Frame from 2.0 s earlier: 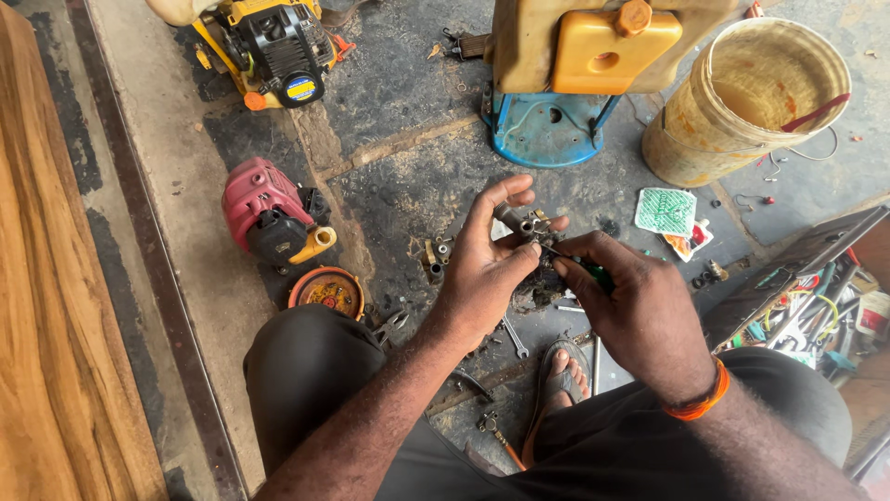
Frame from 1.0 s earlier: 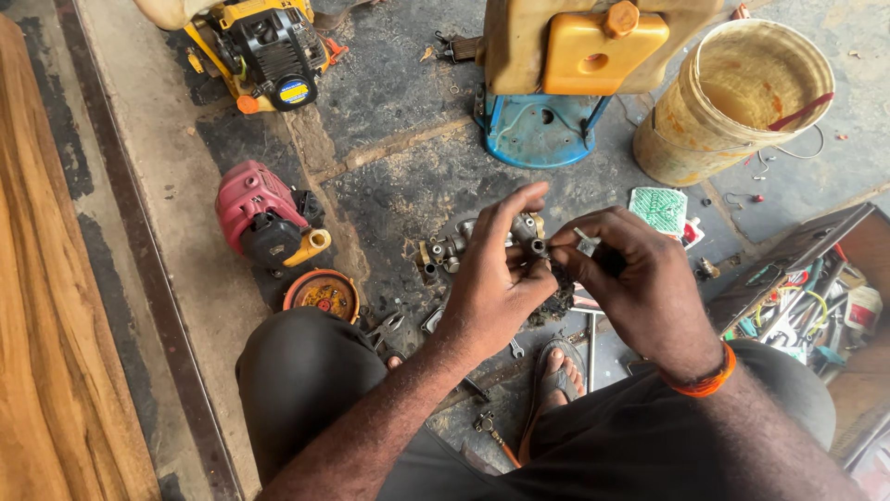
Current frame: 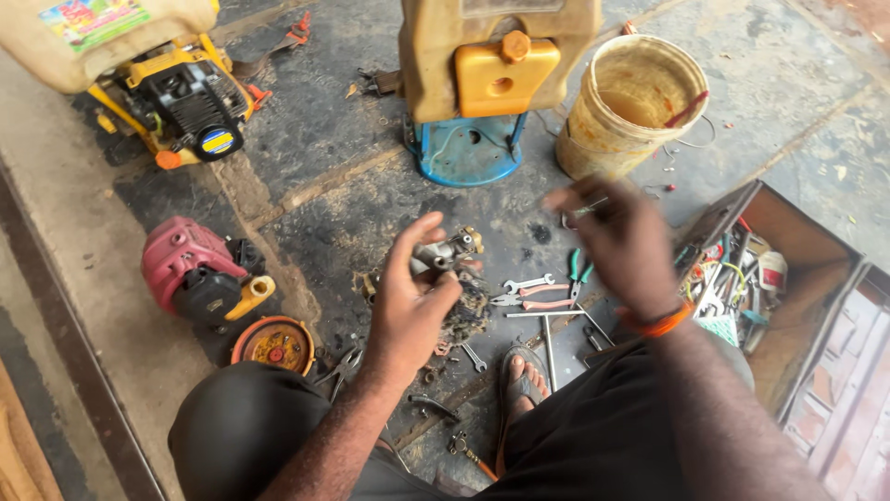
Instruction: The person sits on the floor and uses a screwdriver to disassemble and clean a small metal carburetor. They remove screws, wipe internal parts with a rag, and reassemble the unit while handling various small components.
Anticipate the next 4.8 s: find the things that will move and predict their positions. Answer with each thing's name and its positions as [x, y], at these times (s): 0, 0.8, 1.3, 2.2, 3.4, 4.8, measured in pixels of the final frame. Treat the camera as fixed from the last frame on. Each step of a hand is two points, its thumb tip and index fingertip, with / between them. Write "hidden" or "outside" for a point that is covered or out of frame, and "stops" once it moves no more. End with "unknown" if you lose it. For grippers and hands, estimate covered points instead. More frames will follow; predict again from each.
small metal carburetor part: [437, 256] [442, 271] [422, 270] [435, 245] [444, 253] [444, 242]
green-handled screwdriver: [590, 209] [490, 267] [456, 280] [475, 249] [472, 245] [480, 236]
dirty rag: [466, 306] [466, 325] [439, 302] [450, 287] [457, 293] [476, 281]
left hand: [452, 283]/[437, 220] [440, 271]/[436, 254] [400, 255]/[412, 254] [425, 241]/[422, 258] [440, 251]/[440, 255] [448, 241]/[450, 255]
right hand: [561, 207]/[556, 183] [465, 275]/[474, 261] [429, 299]/[425, 259] [446, 269]/[454, 243] [450, 267]/[456, 245] [462, 249]/[463, 239]

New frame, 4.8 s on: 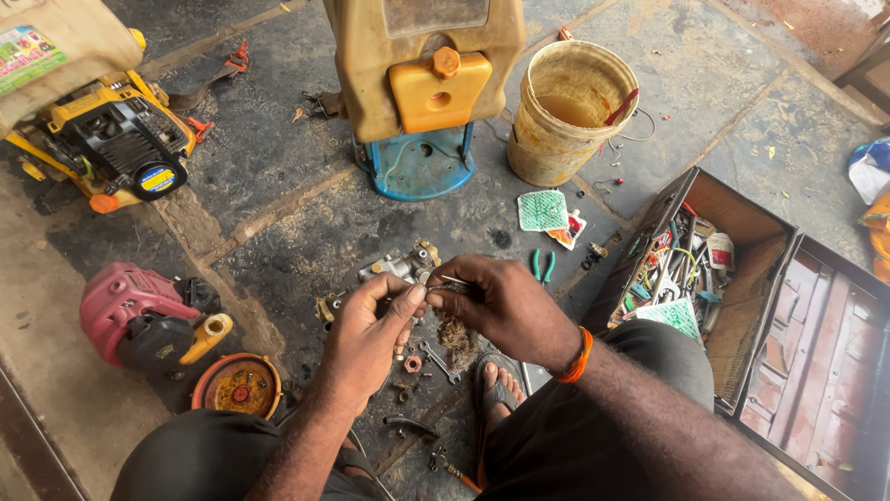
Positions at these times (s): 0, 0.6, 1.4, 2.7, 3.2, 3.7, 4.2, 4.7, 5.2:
small metal carburetor part: [413, 294] [420, 294] [391, 292] [393, 265] [392, 263] stops
green-handled screwdriver: [453, 284] [453, 288] [441, 295] [408, 299] [400, 305] [424, 282] [406, 299] stops
dirty rag: [455, 338] [440, 349] [394, 315] [393, 291] [389, 291] [407, 304] [390, 289] stops
left hand: [417, 291]/[421, 306] [407, 283]/[416, 306] [373, 295]/[385, 276] [368, 281]/[376, 257] [367, 280]/[376, 256] [376, 275]/[382, 249] [366, 273]/[370, 247] stops
right hand: [434, 304]/[434, 288] [433, 311]/[424, 289] [429, 310]/[422, 291] [390, 310]/[392, 292] [388, 312]/[388, 293] [399, 294]/[403, 276] [393, 303]/[390, 281] stops

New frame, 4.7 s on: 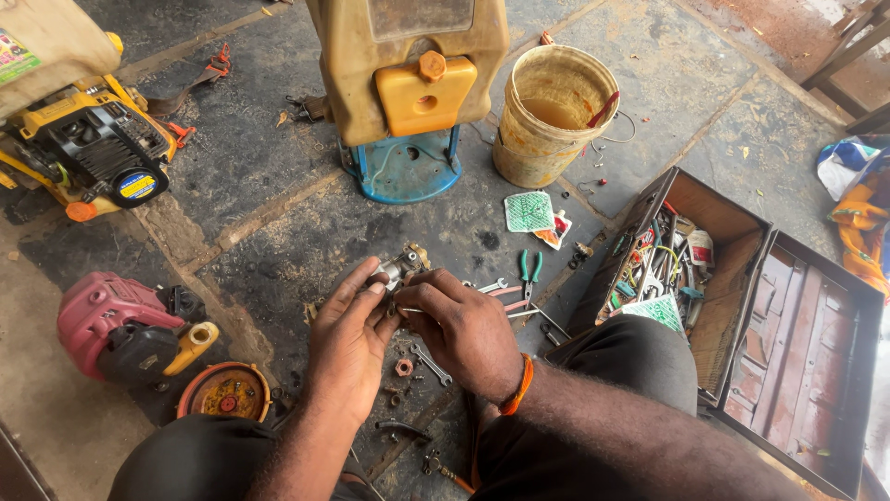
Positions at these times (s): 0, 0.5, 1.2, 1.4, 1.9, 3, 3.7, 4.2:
small metal carburetor part: [392, 273] [393, 272] [390, 280] [391, 275] [399, 279] [409, 287] [393, 300] [387, 302]
green-handled screwdriver: [414, 310] [414, 312] [444, 287] [440, 290] [430, 301] [455, 276] [430, 309] [437, 292]
dirty rag: [395, 303] [395, 302] [408, 342] [408, 352] [423, 308] [422, 319] [412, 319] [412, 341]
left hand: [375, 287]/[377, 258] [373, 288]/[374, 259] [390, 291]/[376, 253] [394, 290]/[373, 247] [380, 279]/[390, 270] [401, 283]/[400, 256] [382, 282]/[391, 298] [382, 290]/[380, 290]
right hand: [403, 318]/[399, 299] [402, 318]/[400, 299] [414, 307]/[424, 287] [416, 306]/[413, 291] [416, 318]/[413, 288] [427, 308]/[422, 286] [416, 317]/[413, 297] [414, 304]/[412, 306]

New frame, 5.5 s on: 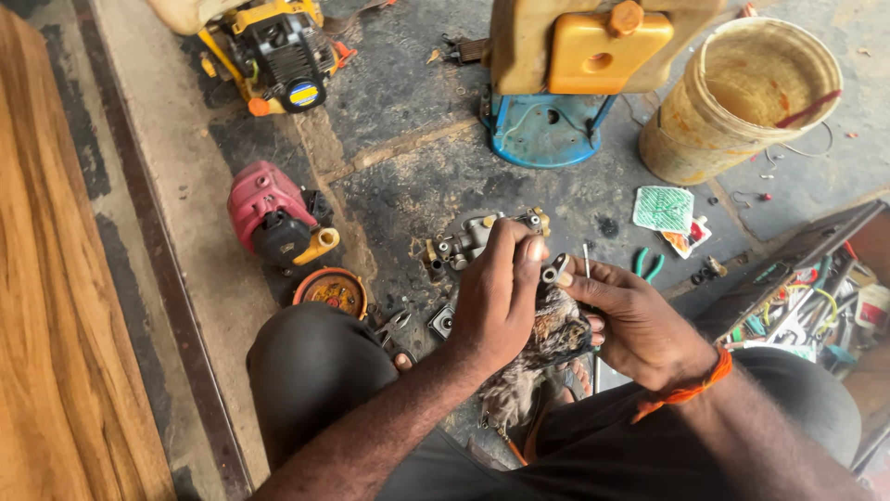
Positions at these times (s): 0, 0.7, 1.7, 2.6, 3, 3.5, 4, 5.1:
small metal carburetor part: [548, 270] [542, 273] [556, 272] [562, 263] [584, 278] [554, 246] [525, 241] [519, 245]
green-handled screwdriver: [587, 264] [578, 310] [612, 272] [610, 265] [616, 260] [625, 249] [607, 229] [574, 279]
dirty rag: [542, 341] [559, 301] [549, 348] [555, 342] [556, 315] [556, 284] [557, 256] [537, 253]
left hand: [532, 246]/[534, 247] [543, 238]/[539, 273] [542, 242]/[542, 251] [560, 244]/[544, 249] [596, 297]/[573, 264] [566, 256]/[550, 237] [510, 220]/[527, 227] [504, 225]/[518, 236]
right hand: [568, 276]/[559, 268] [579, 308]/[569, 275] [577, 281]/[562, 268] [585, 278]/[569, 272] [583, 279]/[569, 261] [580, 268]/[576, 252] [625, 253]/[595, 224] [549, 280]/[564, 263]

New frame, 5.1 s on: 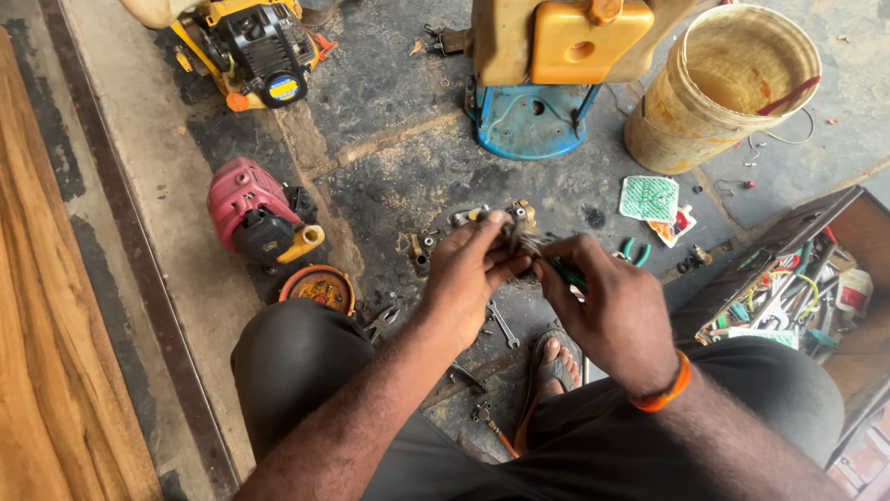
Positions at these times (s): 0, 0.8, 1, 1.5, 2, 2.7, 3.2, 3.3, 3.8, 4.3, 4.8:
small metal carburetor part: [509, 238] [517, 241] [516, 240] [509, 240] [503, 233] [515, 240] [504, 246] [494, 241] [507, 233] [512, 239] [489, 219]
green-handled screwdriver: [565, 270] [570, 272] [566, 270] [561, 272] [570, 275] [571, 272] [560, 274] [565, 276] [582, 271] [573, 266] [576, 247]
dirty rag: [527, 245] [535, 248] [533, 245] [535, 240] [539, 241] [549, 243] [536, 245] [525, 248] [537, 244] [539, 252] [521, 234]
left hand: [494, 217]/[508, 228] [509, 221]/[515, 235] [514, 221]/[520, 235] [503, 218]/[511, 233] [503, 213]/[509, 230] [522, 225]/[529, 240] [504, 227]/[510, 236] [483, 217]/[488, 230] [496, 213]/[507, 225] [518, 220]/[522, 236] [486, 207]/[487, 207]
right hand: [540, 272]/[554, 254] [543, 275]/[559, 260] [542, 273]/[558, 258] [538, 273]/[563, 255] [544, 277]/[571, 259] [544, 266]/[568, 258] [536, 276]/[556, 256] [541, 279]/[562, 264] [553, 271]/[576, 255] [548, 264]/[572, 252] [562, 258]/[567, 243]

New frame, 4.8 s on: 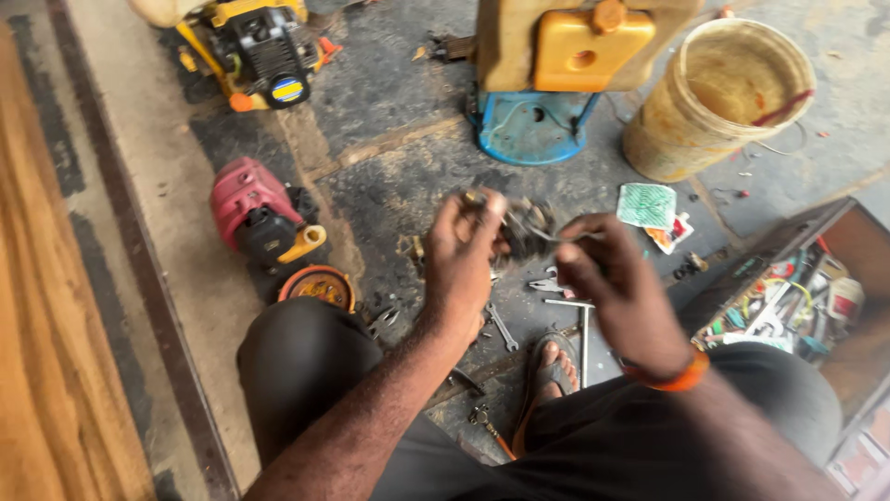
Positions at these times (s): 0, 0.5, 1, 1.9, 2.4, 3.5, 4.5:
small metal carburetor part: [495, 217] [522, 217] [537, 220] [541, 228] [553, 237] [555, 250] [543, 254]
green-handled screwdriver: [577, 244] [623, 255] [623, 261] [578, 245] [582, 250] [576, 262] [574, 271]
dirty rag: [526, 231] [500, 182] [510, 187] [525, 199] [529, 203] [524, 207] [508, 211]
left hand: [492, 205]/[494, 206] [523, 236]/[529, 199] [530, 236]/[555, 210] [535, 243]/[546, 212] [545, 248]/[566, 222] [542, 251]/[560, 233] [547, 251]/[554, 242]
right hand: [565, 254]/[569, 240] [598, 258]/[593, 240] [590, 260]/[589, 244] [584, 261]/[579, 268] [582, 259]/[583, 268] [579, 268]/[579, 284] [582, 281]/[581, 293]

